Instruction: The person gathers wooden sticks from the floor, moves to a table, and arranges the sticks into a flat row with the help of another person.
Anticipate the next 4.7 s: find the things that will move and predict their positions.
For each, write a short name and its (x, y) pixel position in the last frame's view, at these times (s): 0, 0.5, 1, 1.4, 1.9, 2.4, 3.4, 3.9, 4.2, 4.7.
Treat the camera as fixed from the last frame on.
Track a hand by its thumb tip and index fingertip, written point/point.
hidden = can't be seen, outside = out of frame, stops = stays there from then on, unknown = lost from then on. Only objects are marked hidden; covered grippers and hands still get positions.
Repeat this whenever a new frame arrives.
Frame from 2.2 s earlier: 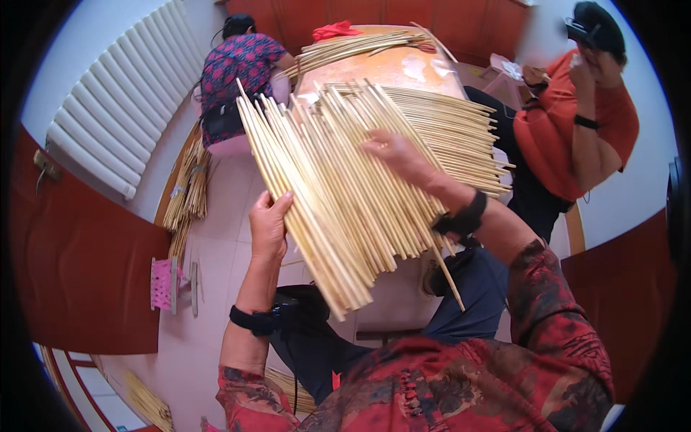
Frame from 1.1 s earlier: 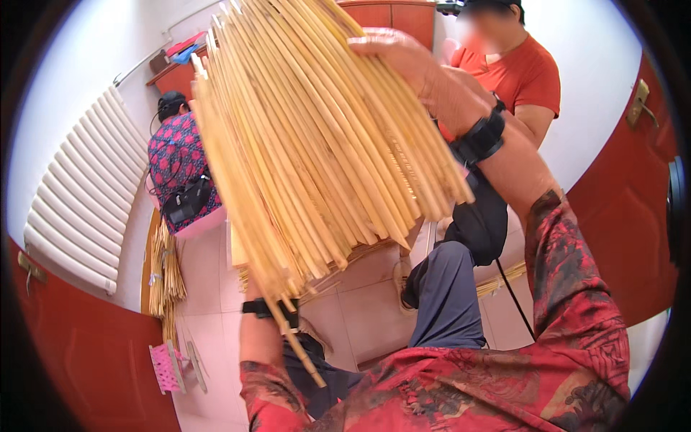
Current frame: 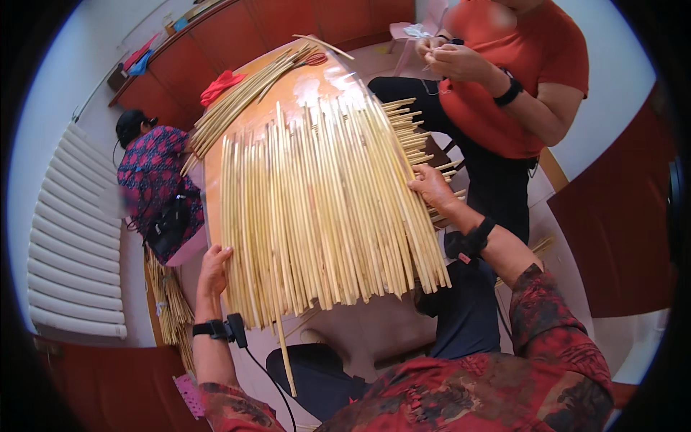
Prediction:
mat of long pale wooden sticks: (324, 207) (323, 199) (334, 186) (327, 191) (326, 191) (332, 189) (332, 186) (334, 184) (330, 190) (327, 189)
left hand: (229, 248)/(232, 246) (220, 240)/(221, 235) (244, 231)/(246, 226) (248, 228)/(250, 224) (239, 240)/(240, 237) (252, 218)/(247, 202) (357, 189)/(348, 165) unknown
right hand: (407, 185)/(406, 171) (401, 170)/(399, 158) (419, 168)/(420, 153) (423, 168)/(421, 149) (412, 162)/(409, 145) (398, 164)/(395, 144) (371, 166)/(370, 145) (382, 163)/(381, 141) stops

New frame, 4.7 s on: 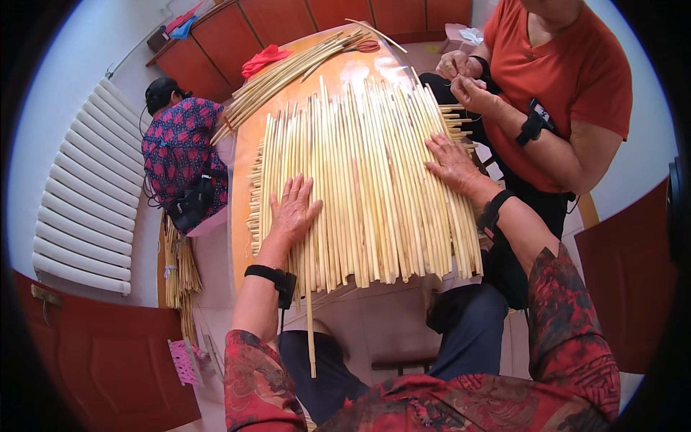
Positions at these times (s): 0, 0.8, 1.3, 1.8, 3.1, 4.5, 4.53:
left hand: (320, 204)/(308, 181) (309, 182)/(294, 164) (303, 179)/(289, 160) (286, 179)/(278, 158) unknown
right hand: (430, 166)/(430, 142) (437, 168)/(436, 144) (437, 169)/(435, 144) (423, 161)/(424, 137) (441, 223)/(436, 193) (400, 165)/(415, 141) (400, 165)/(414, 141)

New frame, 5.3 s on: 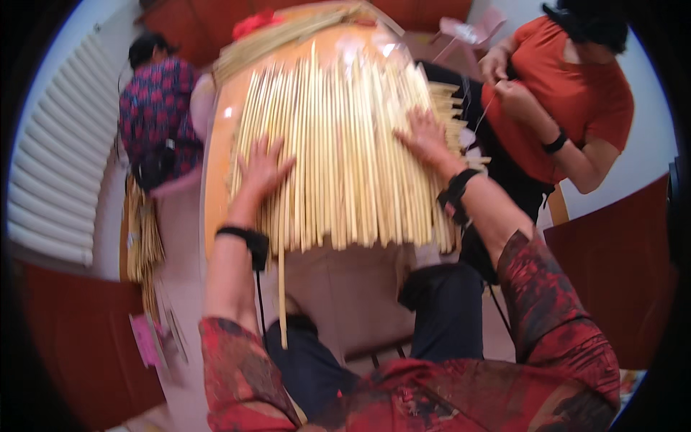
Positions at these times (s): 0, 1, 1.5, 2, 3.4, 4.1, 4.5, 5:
mat of long pale wooden sticks: (340, 151) (328, 174) (337, 173) (340, 163) stops
left hand: (293, 180)/(278, 159) (326, 255)/(331, 223) (325, 262)/(334, 228) (296, 179)/(261, 169) (383, 171)/(375, 146) unknown

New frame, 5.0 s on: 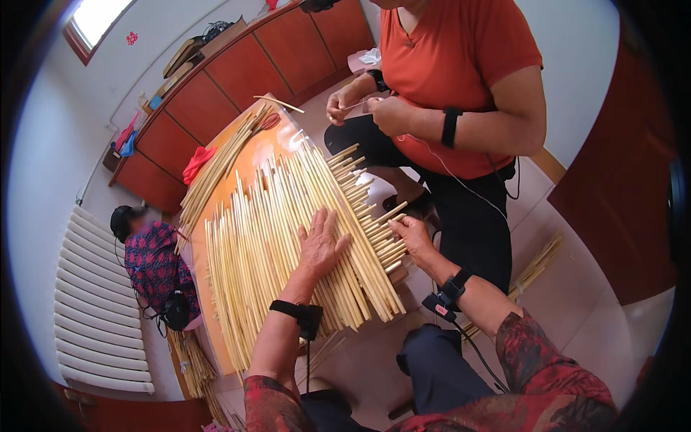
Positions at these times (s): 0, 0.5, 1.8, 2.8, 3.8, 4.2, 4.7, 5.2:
left hand: (347, 237)/(330, 213) (352, 234)/(332, 212) (354, 232)/(342, 209) (357, 234)/(344, 208) (344, 241)/(338, 220) (345, 242)/(339, 220) (345, 243)/(342, 223) (352, 244)/(348, 221)
right hand: (389, 222)/(388, 227) (387, 216)/(388, 218) (389, 210)/(391, 219) (348, 262)/(342, 234) (348, 268)/(345, 233) (370, 231)/(361, 217) (384, 253)/(373, 236) (384, 250)/(374, 234)

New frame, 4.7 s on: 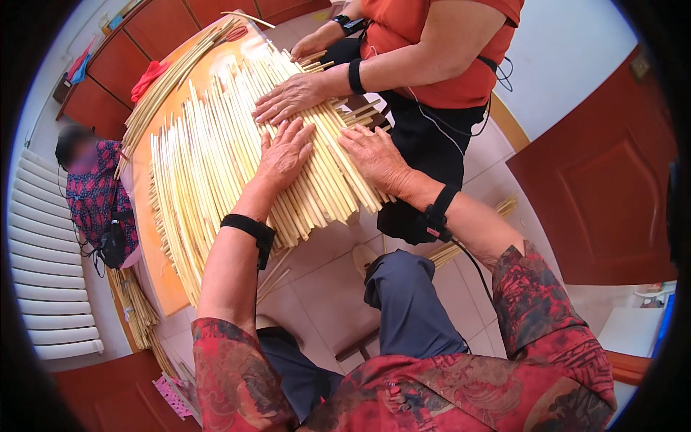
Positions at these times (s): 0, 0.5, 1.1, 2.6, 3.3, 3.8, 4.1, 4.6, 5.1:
mat of long pale wooden sticks: (257, 160) (257, 160) (257, 160) (253, 158) (248, 158) (251, 160) (253, 165) (248, 167) (242, 170)
left hand: (310, 146)/(309, 126) (318, 147)/(315, 125) (320, 150)/(318, 127) (308, 150)/(307, 128) (297, 167)/(296, 143) (252, 189)/(243, 169) (206, 208)/(191, 195) (202, 209)/(187, 199) (196, 238)/(187, 220)
right hand: (353, 157)/(343, 139) (354, 155)/(344, 138) (367, 183)/(358, 163) (306, 170)/(301, 125) (319, 167)/(313, 127) (317, 168)/(312, 139) (320, 167)/(311, 137) (324, 168)/(316, 138) (324, 159)/(311, 126)

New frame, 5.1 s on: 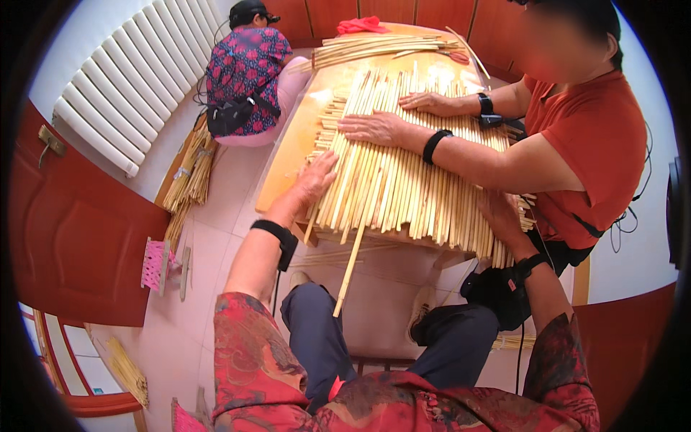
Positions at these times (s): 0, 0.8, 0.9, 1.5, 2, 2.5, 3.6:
left hand: (333, 175)/(335, 156) (329, 167)/(330, 148) (329, 168)/(331, 149) (325, 171)/(326, 150) (327, 174)/(326, 152) (331, 174)/(331, 151) (415, 179)/(417, 156)
right hand: (480, 206)/(489, 177) (464, 197)/(475, 176) (453, 195)/(465, 175) (462, 207)/(474, 186) (460, 210)/(473, 187) (460, 211)/(474, 188) (465, 207)/(477, 185)

